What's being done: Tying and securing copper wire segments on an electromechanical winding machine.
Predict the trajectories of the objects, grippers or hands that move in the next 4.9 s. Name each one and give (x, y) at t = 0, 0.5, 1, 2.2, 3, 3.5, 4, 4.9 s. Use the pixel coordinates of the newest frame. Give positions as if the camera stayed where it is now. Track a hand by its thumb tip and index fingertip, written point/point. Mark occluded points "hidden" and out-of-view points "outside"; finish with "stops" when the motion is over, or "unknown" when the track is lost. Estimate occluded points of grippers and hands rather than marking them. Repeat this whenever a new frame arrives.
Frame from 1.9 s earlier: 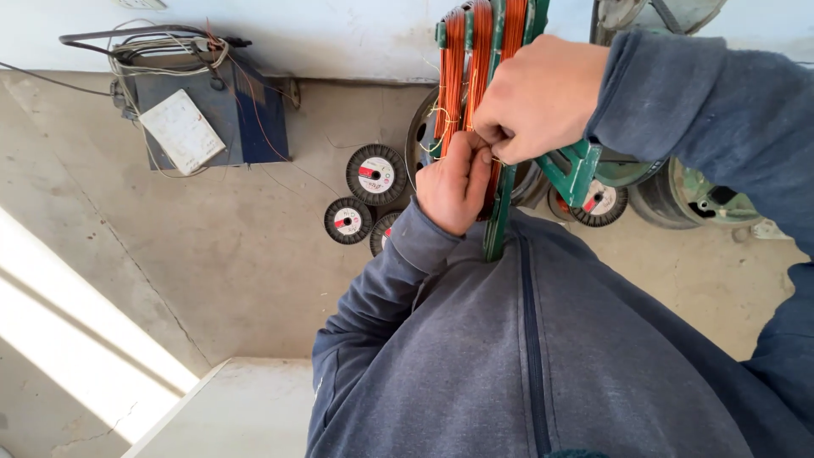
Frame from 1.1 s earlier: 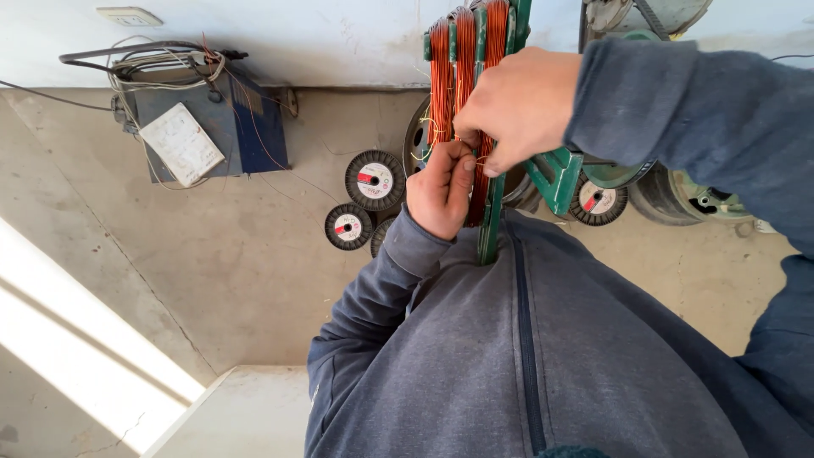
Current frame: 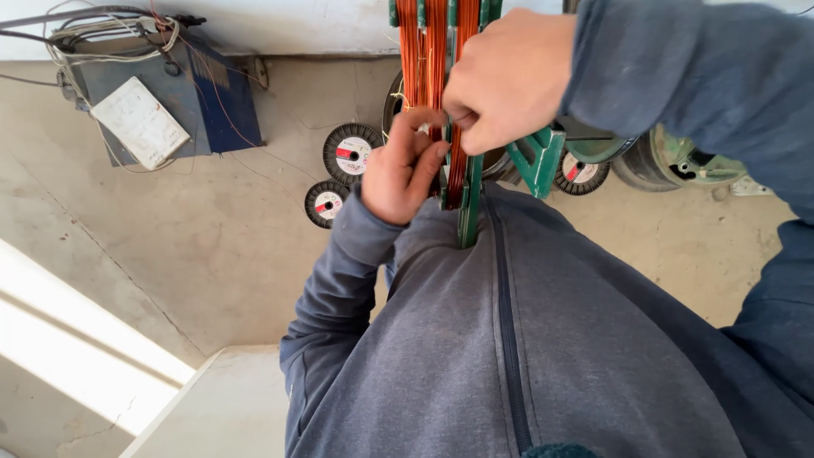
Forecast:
yellow tie strings: (450, 130) (442, 150) (468, 138) (448, 136) (462, 145) (467, 129) (453, 128) (435, 137)
left hand: (436, 146)/(433, 124) (394, 171)/(388, 166) (444, 146)/(455, 153) (435, 143)/(439, 133) (450, 158)/(448, 150) (455, 168)/(452, 172) (440, 127)/(429, 109) (425, 145)/(420, 134)
right hand: (477, 140)/(492, 126) (495, 133)/(520, 116) (493, 148)/(509, 134) (463, 139)/(466, 126) (469, 146)/(472, 122) (467, 101)/(488, 84) (471, 148)/(489, 120) (455, 136)/(447, 122)

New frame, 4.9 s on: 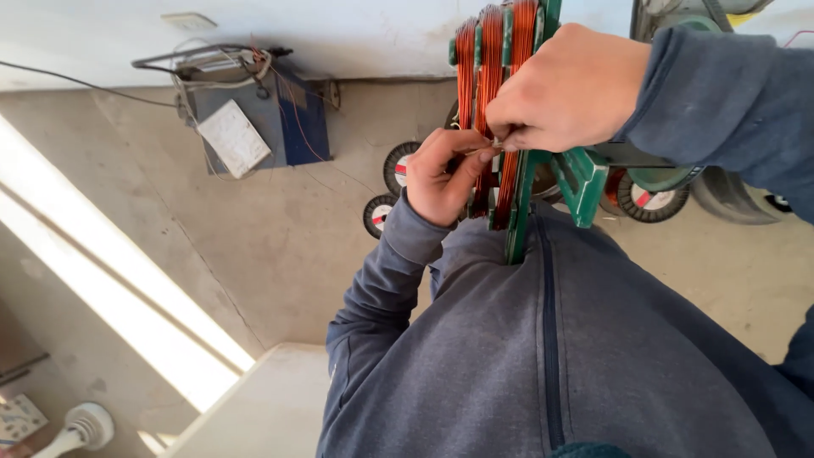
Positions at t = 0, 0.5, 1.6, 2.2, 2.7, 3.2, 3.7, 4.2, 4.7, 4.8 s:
green winding frame with copper coils: (505, 89) (505, 89) (505, 89) (491, 127) (488, 133) (488, 129) (502, 127) (507, 121) stops
yellow tie strings: (496, 145) (494, 142) (510, 122) (449, 168) (447, 159) (445, 148) (444, 137) stops
left hand: (485, 151)/(482, 141) (486, 165)/(486, 153) (471, 150)/(462, 107) (431, 169)/(429, 163) (456, 143)/(445, 125) (442, 144)/(427, 126) (455, 154)/(450, 149) (445, 137)/(437, 132) (451, 151)/(446, 148) (452, 163)/(447, 158)
right hand: (516, 144)/(510, 131) (514, 147)/(518, 124) (556, 204)/(551, 148) (533, 180)/(507, 176) (521, 151)/(497, 152) (510, 156)/(488, 162) (511, 145)/(482, 156) stops

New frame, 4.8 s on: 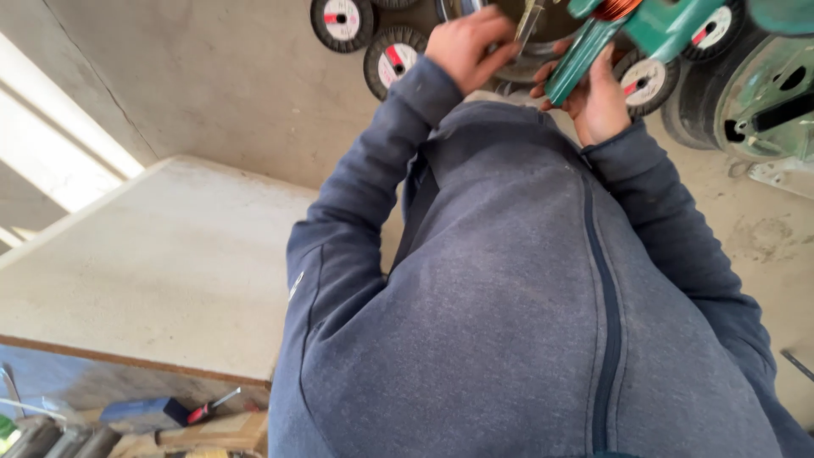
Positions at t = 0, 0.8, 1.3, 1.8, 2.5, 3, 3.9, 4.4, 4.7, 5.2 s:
green winding frame with copper coils: (619, 15) (592, 21) (587, 27) (585, 25) (588, 29) (585, 27) (585, 24) (585, 22) (573, 11) outside
yellow tie strings: (549, 5) (549, 5) (534, 14) (522, 21) (532, 3) (510, 4) (510, 4) (538, 10) outside (526, 7)
left hand: (514, 47)/(509, 36) (482, 14)/outside (539, 8)/outside (508, 35)/(507, 21) outside (503, 13)/outside (500, 11)/outside (542, 19)/outside (490, 25)/outside (554, 28)/outside
right hand: (613, 48)/(557, 53) (606, 57)/(556, 55) (599, 67)/(554, 58) (596, 75)/(558, 60) (593, 78)/(564, 59) (593, 80)/(564, 60) (591, 80)/(565, 55) (586, 84)/(563, 60) (586, 86)/(561, 67) (578, 89)/(556, 67)

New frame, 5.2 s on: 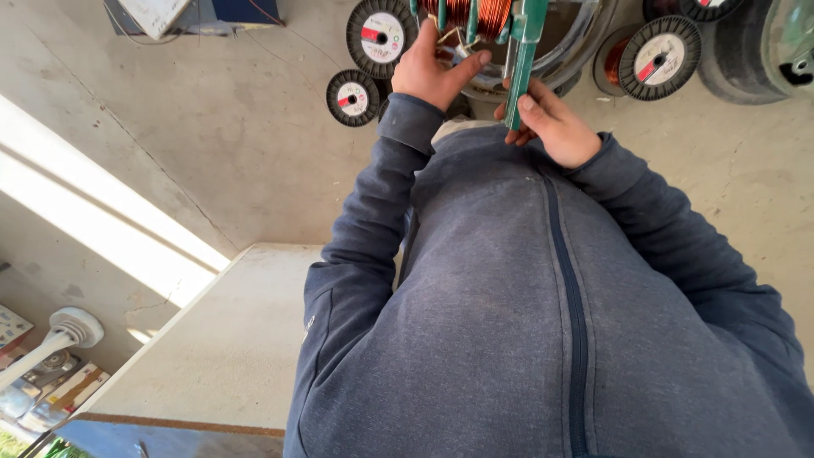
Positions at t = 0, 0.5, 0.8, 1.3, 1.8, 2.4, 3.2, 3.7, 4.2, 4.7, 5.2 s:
green winding frame with copper coils: (499, 18) (497, 1) outside outside outside outside stops
yellow tie strings: (455, 45) (456, 46) (458, 39) (506, 31) (565, 20) (573, 10) (571, 19) (563, 7) (556, 11) (536, 20) (547, 8)
left hand: (486, 54)/(450, 25) (464, 62)/(470, 63) (446, 69)/(456, 81) (535, 63)/outside (543, 30)/outside (565, 48)/(569, 50) (567, 31)/outside outside (566, 33)/(546, 22) (545, 35)/(547, 12) (534, 34)/(548, 56)
right hand: (526, 99)/(506, 83) (523, 117)/(508, 99) (546, 134)/(518, 104) (619, 121)/(564, 105) (618, 70)/(588, 72) (603, 62)/(553, 9) (563, 74)/(555, 74) (590, 92)/(579, 20) (583, 81)/(562, 51) (604, 71)/(587, 43) (587, 49)/(578, 14)

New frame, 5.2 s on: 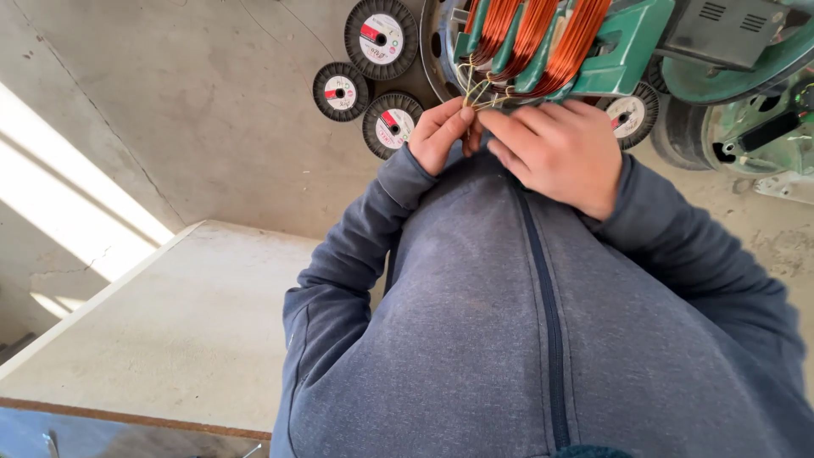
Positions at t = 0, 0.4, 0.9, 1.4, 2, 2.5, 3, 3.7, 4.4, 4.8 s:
yellow tie strings: (476, 94) (477, 84) (477, 97) (494, 86) hidden hidden hidden (478, 94) (470, 98) (472, 97)
scissors with red and black handles: hidden hidden hidden hidden hidden outside (619, 60) (551, 147) (503, 129) (485, 109)
left hand: (467, 109)/(478, 129) (466, 113)/(476, 128) (445, 96)/(457, 105) (493, 90)/(504, 113) (465, 112)/(466, 137) (447, 116)/(445, 134) (457, 127)/(460, 138) (480, 103)/(472, 128) (467, 105)/(462, 130) (468, 104)/(467, 126)
right hand: (499, 141)/(492, 112) (489, 114)/(465, 76) (481, 115)/(474, 96) (479, 143)/(482, 137) (661, 145)/(662, 147) (707, 21)/(715, 20) (789, 54)/(806, 53) (546, 156)/(540, 150) (500, 154)/(508, 133) (495, 143)/(483, 115)

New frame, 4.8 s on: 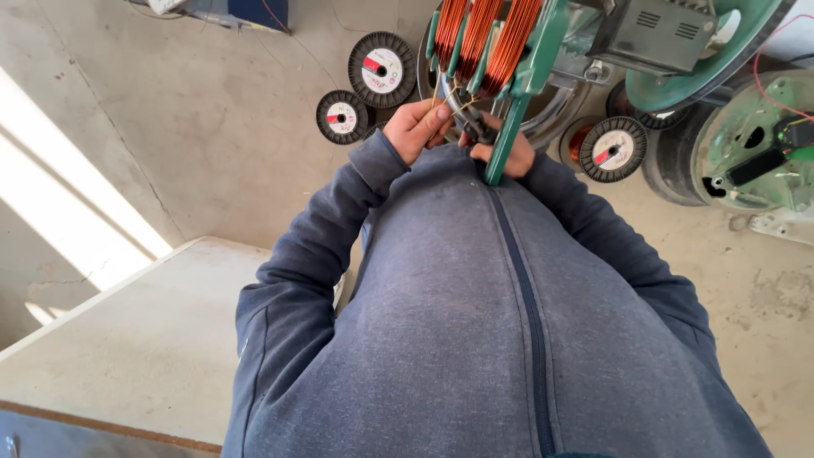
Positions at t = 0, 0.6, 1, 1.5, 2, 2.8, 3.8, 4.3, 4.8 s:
yellow tie strings: (448, 99) (450, 101) (446, 94) (445, 97) (446, 97) (440, 97) (437, 101) stops
scissors with red and black handles: (466, 117) (469, 111) (467, 111) (465, 110) (465, 111) (463, 112) (457, 108) (456, 108) (448, 116)
left hand: (443, 106)/(443, 129) (449, 107)/(450, 124) (444, 106)/(445, 127) (445, 105)/(443, 128) (445, 108)/(447, 130) (441, 108)/(439, 131) (429, 108)/(429, 135) stops
right hand: (475, 152)/(464, 124) (470, 142)/(461, 112) (470, 140)/(459, 109) (468, 139)/(457, 114) (466, 140)/(459, 123) (469, 134)/(463, 123) (452, 137)/(443, 113) (449, 137)/(444, 119) (449, 135)/(440, 123)

